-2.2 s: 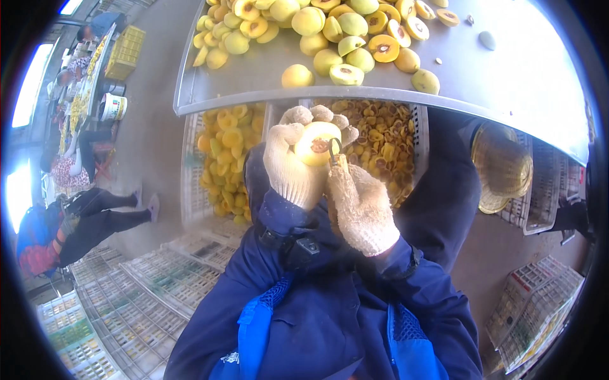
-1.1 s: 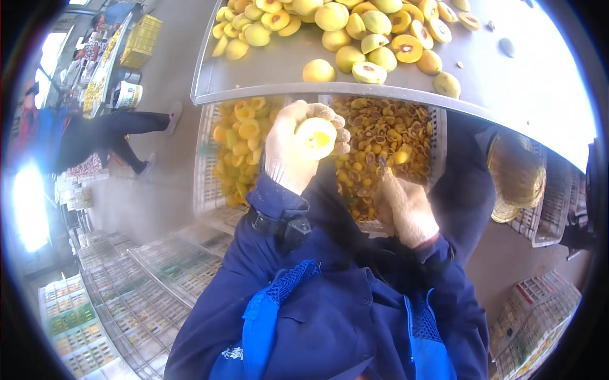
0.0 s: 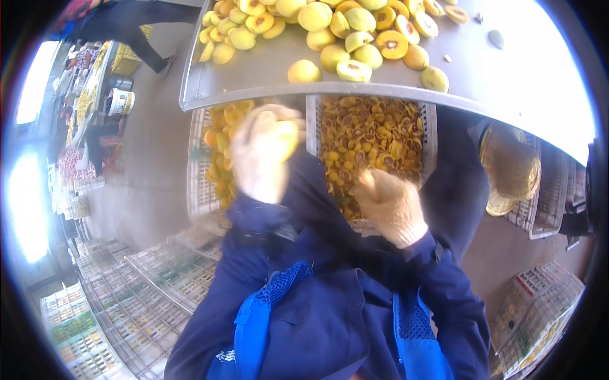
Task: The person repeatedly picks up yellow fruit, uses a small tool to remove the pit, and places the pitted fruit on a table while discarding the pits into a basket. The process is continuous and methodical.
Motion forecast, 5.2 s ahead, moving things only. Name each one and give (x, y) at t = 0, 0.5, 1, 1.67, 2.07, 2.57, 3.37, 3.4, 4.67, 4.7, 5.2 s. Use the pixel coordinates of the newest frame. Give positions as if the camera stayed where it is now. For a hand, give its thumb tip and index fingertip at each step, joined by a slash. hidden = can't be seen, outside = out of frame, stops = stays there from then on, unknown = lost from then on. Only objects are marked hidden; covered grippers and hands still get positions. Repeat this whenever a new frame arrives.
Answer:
pitting tool with metal loop and wooden handle: (364, 175) (381, 152) (347, 150) (346, 169) (350, 183) (376, 178) (388, 121) (389, 123) (331, 172) (332, 174) (325, 182)
yellow peach half: (304, 73) (307, 67) (327, 132) (335, 141) (341, 151) (272, 144) hidden hidden hidden hidden hidden
pale yellow-green peach half: (354, 71) (354, 71) (354, 71) (354, 71) (354, 71) (354, 71) (354, 71) (354, 71) (299, 172) (300, 174) (307, 170)
left hand: (284, 118)/(290, 114) (313, 63)/(308, 53) (301, 104)/(321, 96) (320, 119)/(340, 110) (358, 146)/(368, 144) (280, 123)/(274, 115) (353, 62)/(351, 49) (361, 67)/(358, 52) (292, 138)/(313, 136) (288, 139)/(312, 137) (289, 147)/(308, 139)
right hand: (363, 184)/(364, 180) (369, 168)/(373, 155) (340, 189)/(332, 158) (363, 146)/(340, 187) (357, 171)/(337, 187) (369, 176)/(379, 189) (385, 131)/(375, 144) (385, 133)/(374, 148) (318, 202)/(314, 189) stops

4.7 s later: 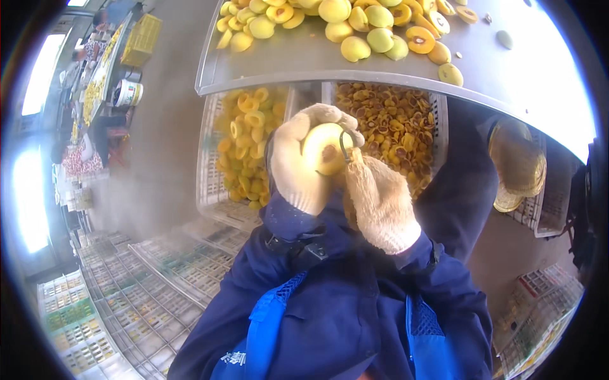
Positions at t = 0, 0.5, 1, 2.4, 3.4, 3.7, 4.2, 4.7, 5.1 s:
pitting tool with metal loop and wooden handle: (353, 155) (346, 164) (346, 164) (345, 159) (357, 180) (352, 175) (360, 170) (371, 154) (370, 150)
pale yellow-green peach half: (326, 149) (331, 150) (338, 151) (335, 146) (359, 162) (359, 166) (288, 128) hidden hidden
left hand: (314, 115)/(336, 116) (313, 125)/(331, 120) (315, 124)/(343, 125) (312, 128)/(335, 121) (372, 150)/(368, 161) (363, 138)/(370, 159) (273, 99)/(293, 107) (342, 10)/(316, 5) (339, 11)/(317, 2)
right hand: (340, 183)/(335, 170) (340, 185)/(333, 168) (344, 185)/(332, 170) (341, 179)/(331, 167) (361, 173)/(349, 206) (361, 174)/(350, 201) (359, 170)/(357, 196) (373, 153)/(367, 183) (370, 153)/(361, 179)

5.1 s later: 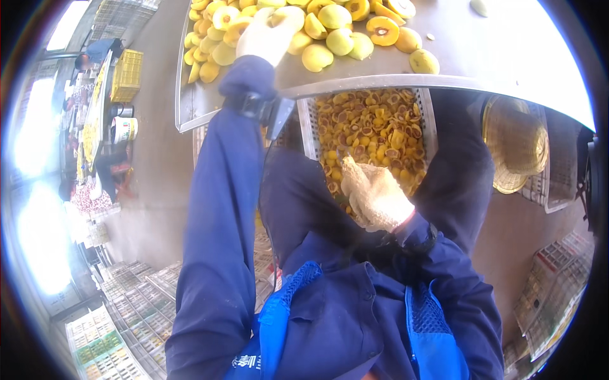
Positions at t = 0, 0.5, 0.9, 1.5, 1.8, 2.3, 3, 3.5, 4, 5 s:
pitting tool with metal loop and wooden handle: (347, 162) (350, 170) (350, 178) (353, 174) (353, 172) (333, 151) (332, 156) (335, 170) (343, 190) (371, 167)
yellow peach half: hidden hidden hidden (270, 76) (258, 81) (297, 117) (328, 139) (332, 149) (337, 168) hidden
orange-yellow peach half: hidden hidden hidden hidden (286, 81) (299, 80) (299, 80) (299, 80) (299, 80) (304, 75)
left hand: (293, 21)/(272, 15) (291, 48)/(291, 28) (283, 81)/(269, 63) (271, 86)/(273, 69) (259, 88)/(268, 71) (274, 93)/(299, 82) (318, 133)/(336, 119) (318, 116)/(345, 129) (319, 122)/(357, 155) (289, 72)/(274, 63)
right hand: (347, 166)/(344, 193) (349, 172)/(345, 195) (347, 178)/(345, 202) (350, 174)/(350, 199) (351, 171)/(352, 201) (333, 169)/(328, 187) (330, 175)/(322, 166) (343, 163)/(343, 209) (355, 175)/(343, 206) (369, 167)/(369, 193)

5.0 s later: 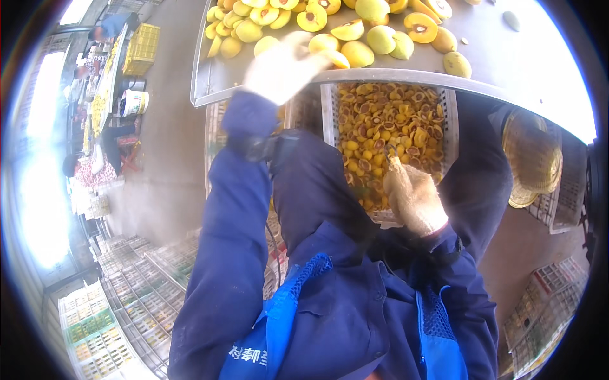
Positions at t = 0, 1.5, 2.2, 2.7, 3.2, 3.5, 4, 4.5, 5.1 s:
pitting tool with metal loop and wooden handle: (394, 162) (395, 174) (369, 140) (346, 137) (348, 133) (347, 133) (349, 124) (344, 131) (352, 166)
orange-yellow peach half: (332, 60) (353, 117) hidden hidden hidden hidden hidden hidden hidden
yellow peach half: (266, 47) (266, 47) (281, 57) (338, 119) (342, 117) (341, 117) (345, 109) (344, 113) (357, 144)
left hand: (319, 54)/(303, 44) (332, 82)/(360, 99) (261, 37)/(290, 33) (305, 101)/(346, 84) (354, 109)/(360, 100) (331, 99)/(348, 89) (310, 92)/(337, 79) (337, 93)/(351, 86) (360, 132)/(370, 135)
right hand: (393, 163)/(388, 189) (399, 166)/(382, 196) (365, 160)/(359, 162) (339, 162)/(330, 134) (342, 162)/(327, 126) (342, 156)/(327, 125) (344, 152)/(332, 114) (345, 134)/(340, 181) (356, 151)/(356, 188)

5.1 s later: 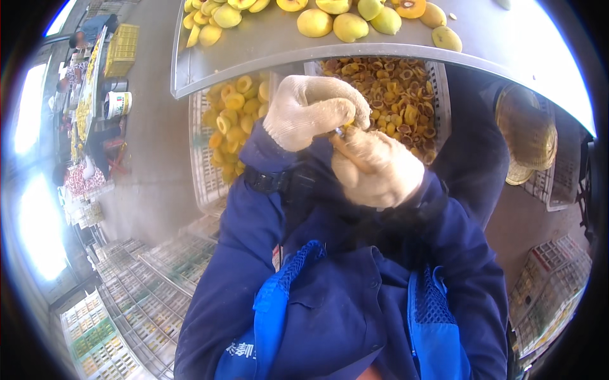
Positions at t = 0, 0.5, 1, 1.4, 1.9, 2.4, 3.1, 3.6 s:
pitting tool with metal loop and wooden handle: (342, 144) (343, 140) (352, 158) (358, 161) (383, 113) (357, 101) (323, 125) (342, 146)
yellow peach half: (346, 122) (332, 124) (340, 155) (343, 147) hidden hidden hidden hidden
yellow peach half: (209, 35) (209, 35) (209, 35) (209, 35) (209, 35) (211, 50) (312, 111) (345, 114)
left hand: (349, 107)/(360, 111) (326, 92)/(350, 106) (337, 112)/(362, 120) (337, 113)/(370, 119) (195, 56)/(187, 53) (199, 40)/(220, 32) (272, 92)/(312, 77) (337, 80)/(360, 99)
right hand: (345, 129)/(348, 168) (350, 136)/(345, 179) (369, 144)/(347, 170) (372, 143)/(352, 166) (373, 127)/(385, 129) (353, 133)/(346, 122) (317, 141)/(321, 160) (351, 131)/(343, 171)

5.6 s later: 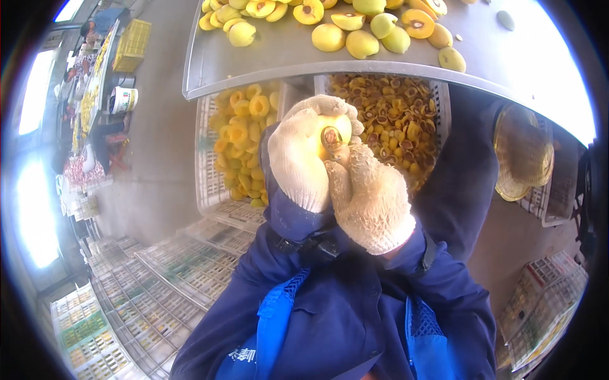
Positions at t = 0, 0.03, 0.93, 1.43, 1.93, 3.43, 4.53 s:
pitting tool with metal loop and wooden handle: (337, 150) (337, 151) (369, 143) (347, 132) (356, 140) (358, 121) (348, 144)
yellow peach half: (330, 135) (332, 135) (316, 110) (343, 105) (351, 114) hidden hidden
yellow-green peach half: (242, 34) (242, 34) (242, 34) (242, 34) (242, 34) (267, 50) (342, 128)
left hand: (293, 112)/(335, 108) (298, 110)/(337, 108) (327, 108)/(331, 102) (349, 115)/(350, 101) (353, 116)/(356, 109) (241, 47)/(273, 37) (324, 105)/(354, 109)
right hand: (333, 170)/(340, 162) (332, 168)/(340, 161) (360, 147)/(359, 165) (353, 149)/(353, 140) (360, 158)/(360, 151) (353, 142)/(357, 134) (341, 159)/(349, 151)

